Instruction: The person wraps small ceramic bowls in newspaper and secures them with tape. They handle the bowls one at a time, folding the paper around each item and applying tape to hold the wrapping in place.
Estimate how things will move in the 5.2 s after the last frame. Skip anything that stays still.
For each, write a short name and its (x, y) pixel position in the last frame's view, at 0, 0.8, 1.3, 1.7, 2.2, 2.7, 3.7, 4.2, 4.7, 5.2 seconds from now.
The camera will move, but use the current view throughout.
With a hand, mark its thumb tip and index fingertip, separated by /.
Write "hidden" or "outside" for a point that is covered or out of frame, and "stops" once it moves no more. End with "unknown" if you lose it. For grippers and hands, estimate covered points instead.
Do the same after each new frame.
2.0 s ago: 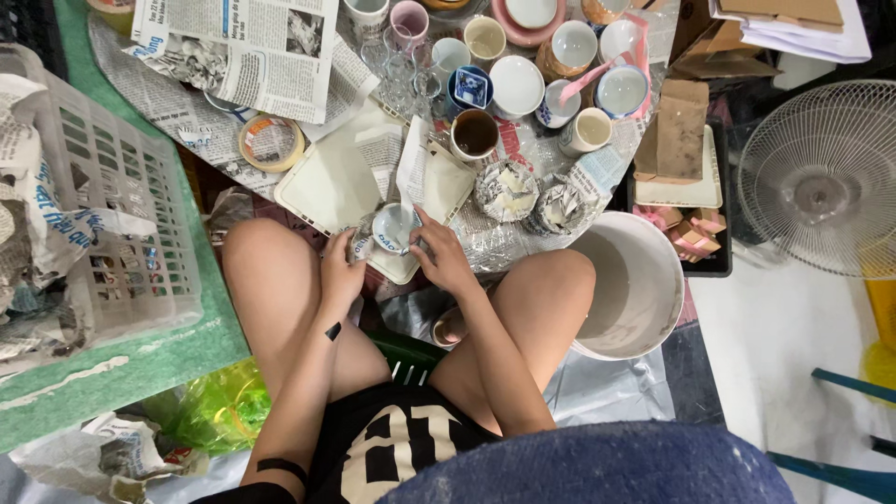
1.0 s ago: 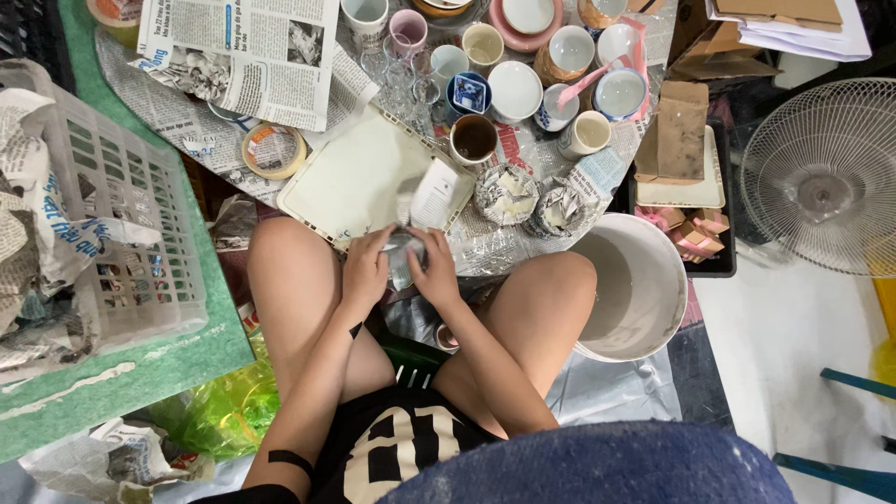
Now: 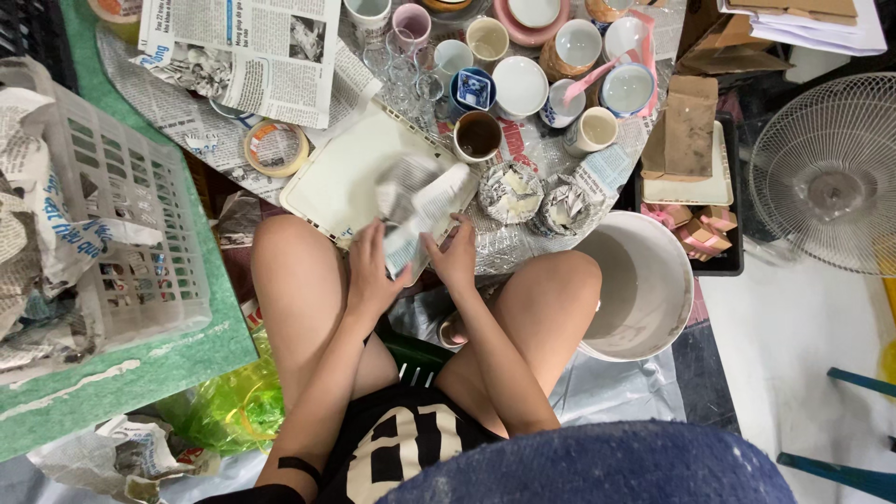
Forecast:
small white ceramic bowl: (403, 244) (376, 203) stops
newspaper wrapping sheet with blue lettering: (417, 207) (389, 169) stops
roll of masking tape with orange core: (276, 146) (275, 144) (349, 230) (426, 305) (417, 291) (427, 321) (416, 325) (399, 312) (336, 281) (353, 286)
left hand: (408, 264)/(379, 222) (301, 172)/(280, 165) (368, 254)/(355, 240) (448, 332)/(435, 306) (439, 300)/(417, 264) (441, 324)/(444, 308) (434, 315)/(434, 306) (416, 312)/(415, 305) (330, 274)/(333, 266) (354, 279)/(355, 272)
right hand: (424, 237)/(454, 215) (437, 237)/(450, 222) (411, 273)/(420, 246) (446, 301)/(448, 295) (436, 329)/(442, 326) (475, 300)/(493, 285) (442, 321)/(447, 317) (429, 316)/(430, 314) (457, 261)/(458, 251) (436, 249)/(462, 238)

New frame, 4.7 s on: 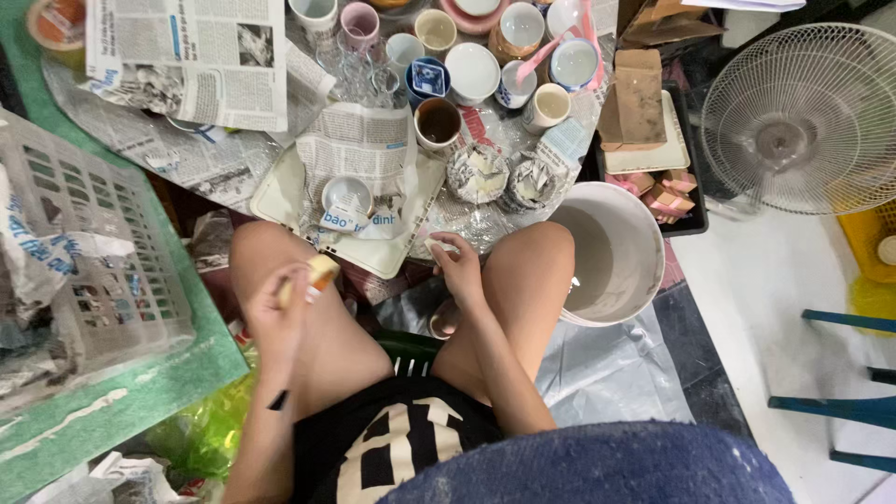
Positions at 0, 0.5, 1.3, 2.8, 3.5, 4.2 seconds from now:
roll of masking tape with orange core: (308, 280) (326, 283) (374, 277) (372, 281) (385, 296) (376, 278)
long strip of masking tape: hidden hidden hidden hidden (443, 277) (420, 305)
left hand: (302, 274)/(305, 266) (326, 276)/(328, 269) (396, 304)/(394, 272) (386, 295)/(371, 263) (397, 299)/(395, 283) (389, 286)/(387, 260)
right hand: (432, 248)/(432, 239) (411, 239)/(436, 226) (397, 283)/(401, 275) (415, 319)/(415, 316) (478, 266)/(483, 260) (447, 333)/(455, 334)

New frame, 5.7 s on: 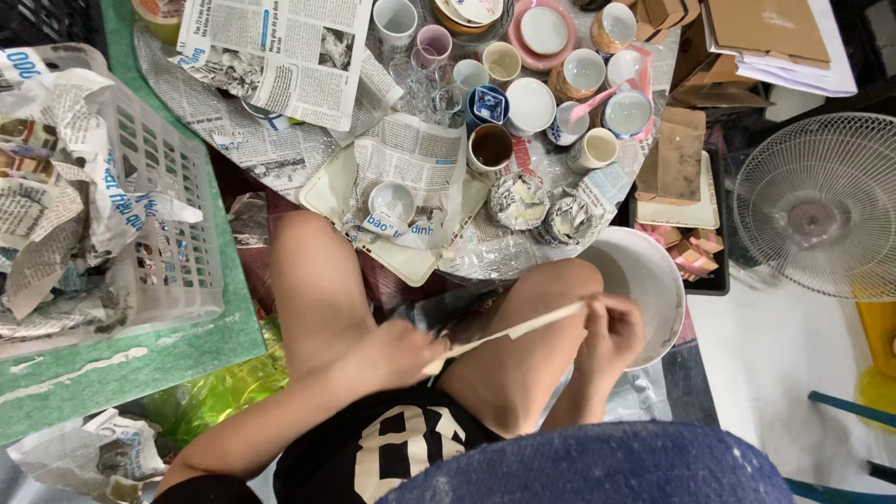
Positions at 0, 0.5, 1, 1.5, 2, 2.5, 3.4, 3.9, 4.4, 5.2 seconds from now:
roll of masking tape with orange core: (428, 356) (273, 195) (286, 157) stops
long strip of masking tape: (515, 330) (591, 240) (508, 270) (508, 268) (471, 301) (403, 279) (415, 290) (425, 286) (422, 286) (444, 274)
left hand: (426, 358)/(435, 343) (287, 189)/(272, 177) (405, 243)/(399, 209) (467, 296)/(466, 290) (453, 322)/(449, 317) (395, 278)/(394, 283) (406, 292)/(410, 270) (417, 292)/(410, 263) (400, 272)/(400, 268) (419, 266)/(415, 262)
right hand: (594, 301)/(597, 302) (604, 248)/(605, 246) (546, 271)/(549, 264) (509, 277)/(528, 252) (462, 319)/(464, 312) (474, 296)/(478, 288) (451, 235)/(471, 239) (420, 308)/(423, 302) (418, 322)/(421, 326) (449, 304)/(455, 297)

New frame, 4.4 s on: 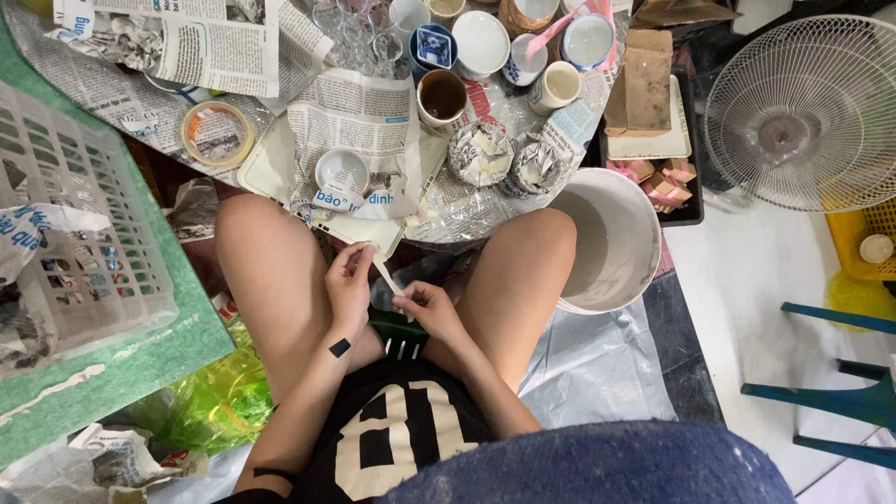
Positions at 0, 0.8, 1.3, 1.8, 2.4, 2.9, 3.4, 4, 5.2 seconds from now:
long strip of masking tape: (388, 279) (412, 260) (412, 254) (403, 251) stops
left hand: (370, 252)/(370, 246) (390, 242)/(386, 238) (396, 242)/(379, 235) (368, 243)/(354, 238) (335, 204)/(332, 198) (356, 219)/(347, 199) (360, 206)/(356, 200) (360, 215)/(357, 207) (359, 214)/(356, 205)
right hand: (396, 300)/(400, 304) (428, 277)/(433, 269) (425, 271)/(444, 265) (423, 291)/(443, 266) (377, 217)/(377, 190) (358, 182)/(358, 179) (358, 179)/(351, 156) (383, 205)/(373, 199) (355, 189)/(351, 170)

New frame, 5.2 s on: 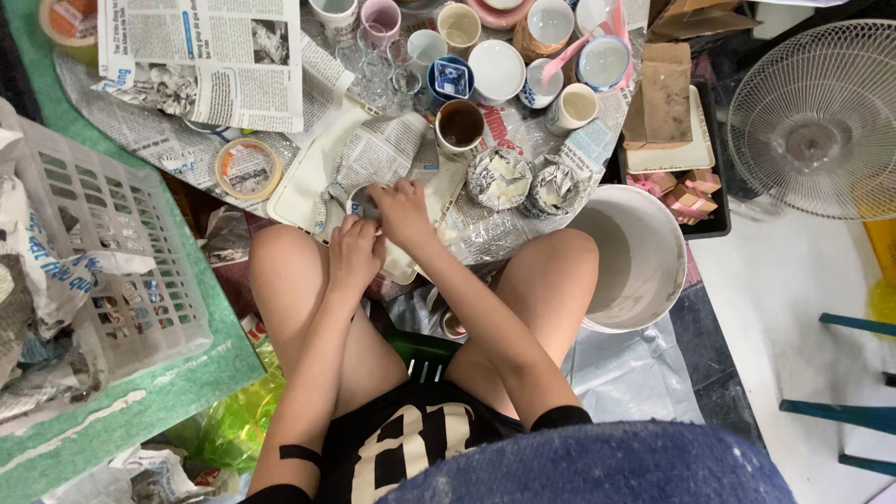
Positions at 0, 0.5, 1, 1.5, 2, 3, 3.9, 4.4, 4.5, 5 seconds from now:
small white ceramic bowl: (367, 207) (371, 209) (373, 205) (373, 214) (379, 223) (371, 223) (375, 225) (377, 220) stops
newspaper wrapping sheet with blue lettering: (378, 168) (390, 171) (394, 169) (398, 176) (418, 204) (412, 193) (418, 196) stops
long strip of masking tape: (423, 278) (423, 278) (423, 278) (427, 269) (428, 261) hidden hidden hidden hidden hidden
left hand: (381, 237)/(378, 228) (383, 239)/(379, 230) (377, 241)/(374, 225) (368, 243)/(378, 230) (364, 252)/(371, 236) stops
right hand: (377, 213)/(373, 195) (396, 234)/(387, 220) (388, 232)/(388, 225) (434, 266)/(442, 266) (431, 267)/(438, 266) (378, 217)/(371, 209) (372, 225)/(368, 200) (375, 219)/(387, 182) (375, 219)/(389, 177) (387, 209)/(391, 191)

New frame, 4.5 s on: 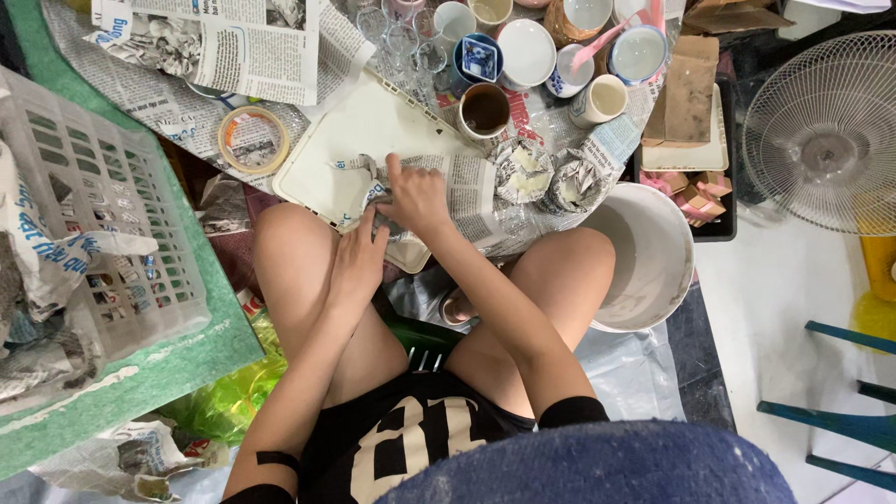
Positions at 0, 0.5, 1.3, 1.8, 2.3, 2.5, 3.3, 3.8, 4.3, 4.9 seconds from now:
small white ceramic bowl: (382, 209) (386, 209) (384, 209) (385, 210) (386, 210) (386, 210) (388, 211) (395, 216) (353, 203) (351, 197)
newspaper wrapping sheet with blue lettering: (428, 195) (429, 191) (428, 192) (431, 192) (432, 193) (433, 192) (433, 195) (436, 195) (392, 164) (394, 160)
left hand: (376, 245)/(379, 230) (374, 245)/(378, 231) (374, 245)/(378, 229) (375, 245)/(381, 228) (375, 245)/(379, 234) (377, 244)/(381, 232) (380, 248)/(383, 234) (401, 248)/(378, 206) (386, 216)/(347, 173) (381, 200)/(333, 166)
right hand: (380, 208)/(398, 166) (394, 199)/(400, 181) (385, 193)/(399, 173) (388, 199)/(399, 167) (384, 207)/(383, 165) (377, 212)/(379, 177) (380, 211)/(383, 185) (414, 190)/(419, 167) (470, 227)/(489, 208) (442, 216)/(448, 213)

